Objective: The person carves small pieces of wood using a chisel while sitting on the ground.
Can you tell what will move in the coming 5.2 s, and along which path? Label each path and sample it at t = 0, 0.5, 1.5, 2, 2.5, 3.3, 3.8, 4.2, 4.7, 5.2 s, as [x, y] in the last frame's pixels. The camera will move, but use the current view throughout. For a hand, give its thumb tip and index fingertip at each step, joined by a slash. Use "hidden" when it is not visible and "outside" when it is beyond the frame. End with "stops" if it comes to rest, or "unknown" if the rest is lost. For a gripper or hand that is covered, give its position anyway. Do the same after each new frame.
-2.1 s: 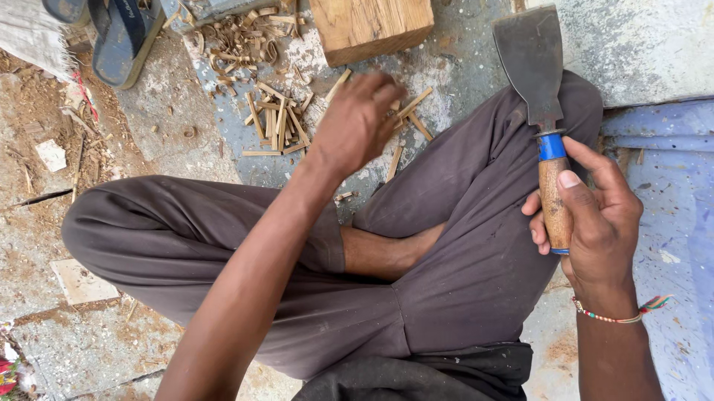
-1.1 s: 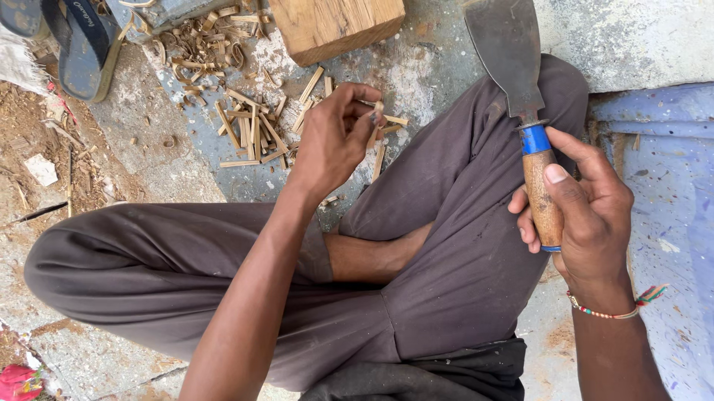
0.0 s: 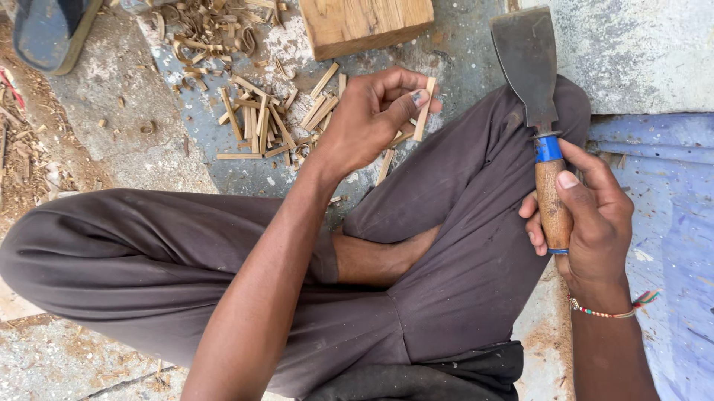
thin pale wooden stick: [424, 109] [388, 116] [384, 135] [384, 135] hidden hidden hidden hidden hidden hidden
small squared wooden stick: hidden hidden hidden hidden hidden hidden [380, 100] outside outside outside
left hand: [418, 96]/[429, 90] [385, 117]/[393, 92] [343, 130]/[328, 111] [355, 142]/[358, 133] [350, 126]/[350, 111] [339, 128]/[354, 114] [364, 126]/[367, 99] [333, 13]/outside outside outside

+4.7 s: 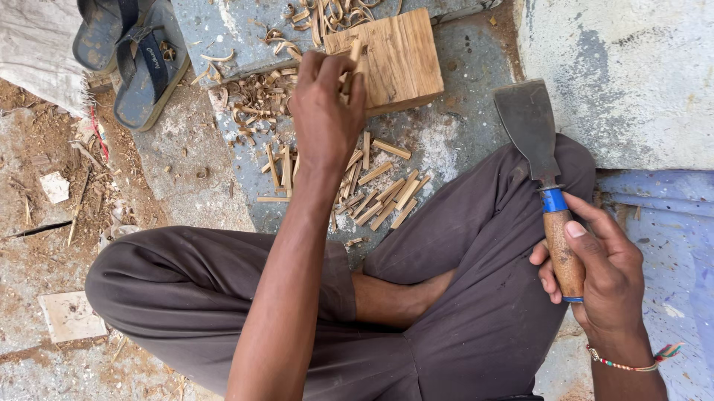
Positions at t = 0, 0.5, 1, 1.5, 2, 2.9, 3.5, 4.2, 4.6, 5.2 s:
wide chisel with wooden handle and blue collar: [550, 185] [549, 185] [551, 183] [558, 182] [560, 183] [559, 182] [556, 183] [555, 184] [552, 183] [391, 201]
small squared wooden stick: [351, 65] [338, 56] [302, 69] [355, 115] [365, 125] [369, 133] [342, 81] [347, 75] [351, 75] [354, 74]
left hand: [351, 77]/[347, 72] [332, 75]/[331, 65] [291, 94]/[296, 84] [354, 125]/[352, 66] [370, 143]/[380, 85] [375, 145]/[381, 118] [353, 102]/[350, 87] [344, 83]/[341, 79] [347, 74]/[342, 80] [358, 72]/[346, 84]
right hand: [574, 224]/[559, 198] [573, 224]/[558, 198] [574, 223]/[560, 195] [580, 220]/[566, 194] [582, 221]/[569, 196] [582, 220]/[567, 196] [579, 220]/[566, 195] [580, 222]/[562, 197] [561, 229]/[561, 197] [406, 247]/[407, 207]

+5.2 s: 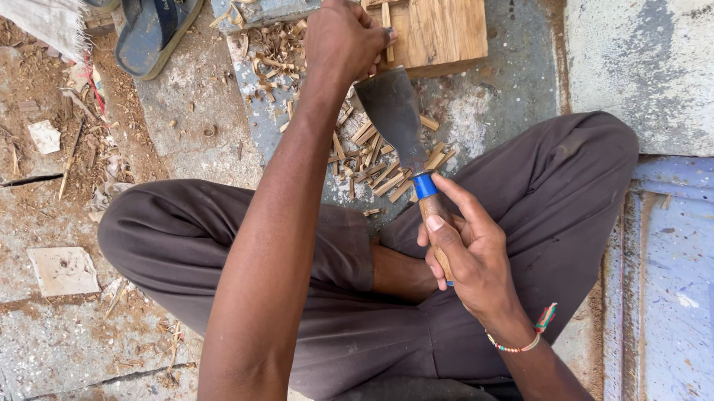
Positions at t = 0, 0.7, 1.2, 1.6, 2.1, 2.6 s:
wide chisel with wooden handle and blue collar: [419, 170] [420, 166] [423, 167] [414, 171] [413, 172] [453, 126]
left hand: [389, 30]/[375, 43] [394, 33]/[376, 50] [395, 35]/[379, 54] [400, 172]/[407, 136] [390, 178]/[407, 135] [391, 131]/[400, 101]
right hand: [433, 219]/[434, 178] [436, 211]/[433, 174] [441, 212]/[437, 177] [429, 215]/[425, 181] [424, 209]/[422, 180] [469, 173]/[466, 138]

